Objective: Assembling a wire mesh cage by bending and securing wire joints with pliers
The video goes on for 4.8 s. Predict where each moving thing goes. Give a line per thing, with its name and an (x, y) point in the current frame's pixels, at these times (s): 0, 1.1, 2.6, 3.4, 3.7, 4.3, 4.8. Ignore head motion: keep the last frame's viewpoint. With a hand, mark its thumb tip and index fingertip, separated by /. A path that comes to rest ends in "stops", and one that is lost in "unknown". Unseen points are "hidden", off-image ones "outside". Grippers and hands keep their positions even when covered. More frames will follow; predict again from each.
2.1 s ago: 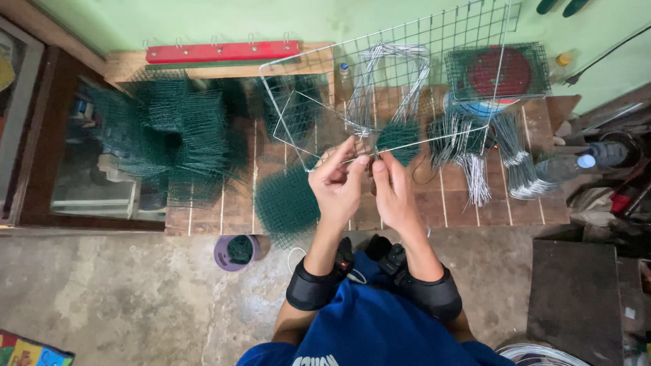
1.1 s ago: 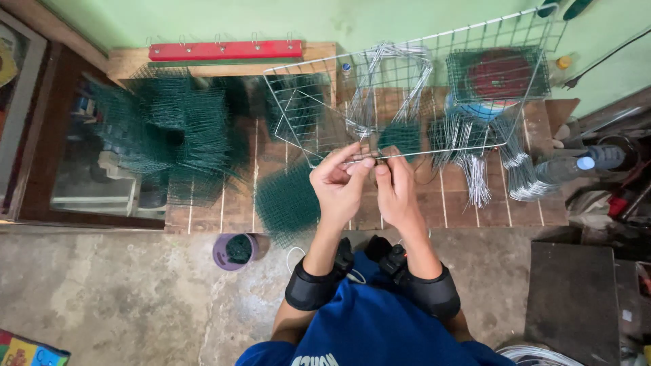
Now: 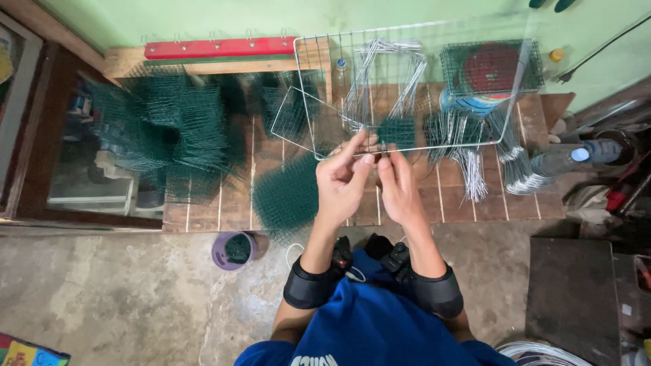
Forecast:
green mesh panel with silver wire frame: (409, 89) (439, 90) (421, 74) (436, 76) (431, 81) (425, 79) (417, 78)
red and black handled pliers: hidden hidden (474, 143) (492, 149) (488, 141) (490, 142) (482, 140)
left hand: (369, 158)/(365, 132) (393, 150)/(406, 124) (433, 140)/(424, 102) (446, 138)/(442, 111) (443, 128)/(438, 110) (438, 129)/(436, 109) (429, 129)/(426, 110)
right hand: (384, 159)/(377, 143) (408, 148)/(388, 169) (446, 137)/(461, 115) (460, 133)/(477, 132) (456, 129)/(471, 130) (460, 128)/(481, 134) (454, 129)/(469, 130)

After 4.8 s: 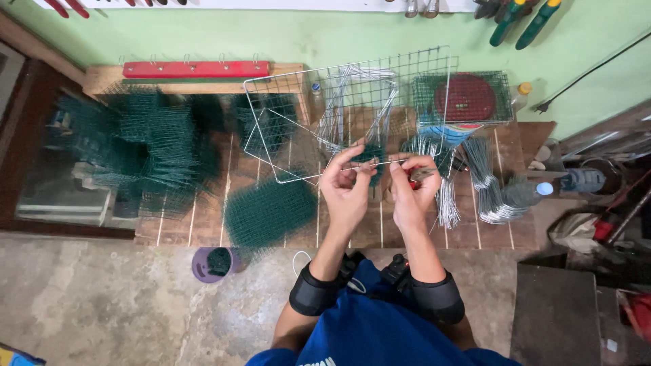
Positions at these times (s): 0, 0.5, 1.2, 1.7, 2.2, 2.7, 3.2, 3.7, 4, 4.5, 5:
green mesh panel with silver wire frame: (354, 117) (368, 128) (344, 117) (324, 114) (321, 122) (325, 135) (322, 125) (324, 132) (315, 100) (395, 83) (400, 78)
red and black handled pliers: (419, 177) (425, 185) (425, 188) (421, 193) (417, 195) (425, 197) (432, 185) (427, 176) (407, 173) (420, 175) (422, 173)
left hand: (367, 166)/(361, 147) (379, 174)/(374, 152) (356, 168)/(347, 143) (336, 166)/(340, 144) (379, 187)/(371, 155) (381, 179)/(376, 168) (379, 176)/(377, 154) (380, 178)/(381, 166) (352, 173)/(355, 149) (377, 190)/(372, 156) (369, 173)/(367, 159)
right hand: (394, 165)/(406, 167) (401, 172)/(416, 175) (398, 176)/(431, 153) (390, 176)/(402, 166) (390, 183)/(403, 171) (394, 180)/(410, 183) (410, 172)/(423, 172) (401, 169)/(423, 170) (384, 172)/(402, 143) (411, 158)/(419, 140) (408, 159)/(418, 140)

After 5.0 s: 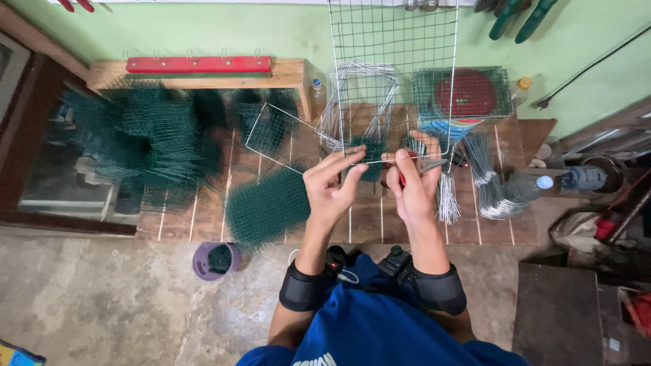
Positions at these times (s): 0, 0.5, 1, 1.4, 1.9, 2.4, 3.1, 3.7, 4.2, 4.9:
green mesh panel with silver wire frame: (395, 71) (392, 70) (395, 72) (387, 74) (378, 75) (367, 79) (382, 82) (381, 77) (366, 77) (376, 84)
red and black handled pliers: (417, 167) (415, 167) (414, 168) (410, 167) (399, 168) (403, 180) (415, 189) (418, 180) (407, 175) (414, 190)
left hand: (363, 165)/(361, 152) (353, 165)/(358, 148) (357, 168)/(357, 143) (362, 166)/(358, 147) (356, 166)/(357, 144) (359, 164)/(351, 134) (374, 180)/(370, 148) (372, 171)/(372, 144) (363, 170)/(360, 152) (360, 168)/(362, 146)
right hand: (402, 152)/(413, 134) (401, 154)/(410, 140) (398, 155)/(409, 142) (394, 157)/(405, 143) (386, 159)/(395, 145) (376, 172)/(383, 156) (386, 174)/(394, 167) (394, 169)/(402, 164) (380, 167)/(391, 165) (382, 182)/(391, 173)

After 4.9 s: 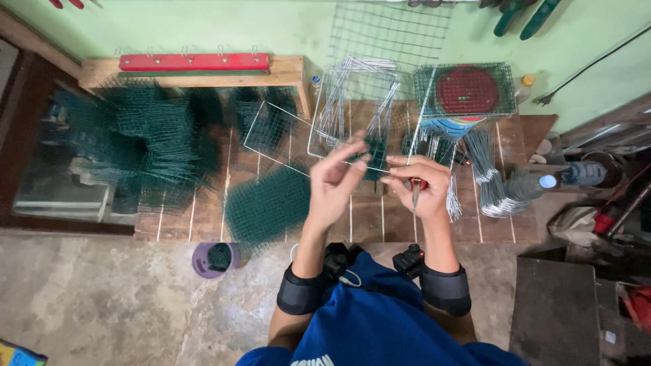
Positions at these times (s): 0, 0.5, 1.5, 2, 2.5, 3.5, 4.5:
green mesh panel with silver wire frame: (378, 79) (357, 75) (350, 73) (363, 73) (391, 99) (339, 168) (419, 172)
red and black handled pliers: (417, 188) (419, 184) (416, 172) (413, 165) (412, 161) (429, 200) (492, 211)
left hand: (362, 166)/(364, 143) (378, 167)/(380, 143) (375, 164)/(373, 150) (376, 164)/(375, 152) (345, 186)/(357, 165) (284, 186)/(281, 152) (362, 214)/(354, 171)
right hand: (384, 180)/(394, 170) (393, 173)/(407, 164) (394, 165)/(418, 145) (389, 161)/(408, 149) (390, 159)/(402, 132) (410, 199)/(418, 186) (472, 207)/(481, 189)

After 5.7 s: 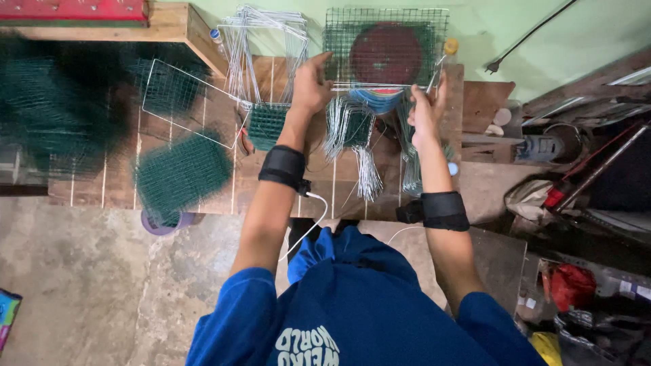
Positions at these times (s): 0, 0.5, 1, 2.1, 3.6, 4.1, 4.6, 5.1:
green mesh panel with silver wire frame: (387, 51) (388, 26) (393, 22) (378, 30) outside stops
red and black handled pliers: (431, 83) (430, 88) (428, 84) (430, 68) hidden (188, 76) (254, 143) (251, 149)
bare rectangular wire frame: (193, 104) (193, 104) (193, 104) (193, 104) (193, 104) (193, 104) (207, 92) (202, 100)
left hand: (331, 84)/(331, 52) (326, 65)/(328, 27) (330, 70)/(336, 43) (341, 74)/(324, 35) outside (53, 27)/(59, 26) (161, 82)/(155, 76) (164, 104)/(159, 95)
right hand: (413, 88)/(444, 70) (417, 79)/(444, 63) (416, 77)/(446, 60) (419, 60)/(446, 52) (219, 53)/(218, 54) (171, 72)/(180, 71) (243, 120)/(249, 123) (241, 127)/(246, 124)

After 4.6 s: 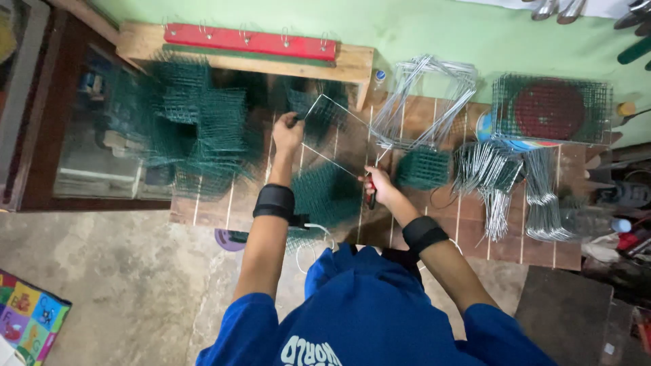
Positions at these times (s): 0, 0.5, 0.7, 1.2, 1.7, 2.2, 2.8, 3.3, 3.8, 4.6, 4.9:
red and black handled pliers: (371, 190) (372, 197) (374, 199) (384, 196) (388, 196) (395, 196) (401, 192) (403, 191) (392, 186) (363, 209) (358, 199)
bare rectangular wire frame: (343, 137) (341, 146) (340, 144) (336, 149) (343, 151) (344, 151) (349, 147) (351, 149) (337, 160) (316, 207) (316, 197)
left hand: (302, 121)/(295, 114) (305, 145)/(300, 134) (301, 139)/(297, 130) (282, 142)/(283, 132) (294, 160)/(284, 142) (299, 158)/(284, 149) (309, 154)/(285, 126) (307, 152)/(296, 129) (284, 163)/(283, 143) (278, 229)/(275, 219) (286, 220)/(273, 206)
right hand: (366, 167)/(368, 169) (367, 175)/(369, 172) (370, 178)/(370, 173) (374, 181)/(376, 171) (384, 178)/(384, 165) (390, 180)/(389, 162) (398, 176)/(398, 159) (399, 176)/(398, 158) (384, 193)/(384, 170) (357, 217)/(358, 208) (355, 207)/(351, 189)

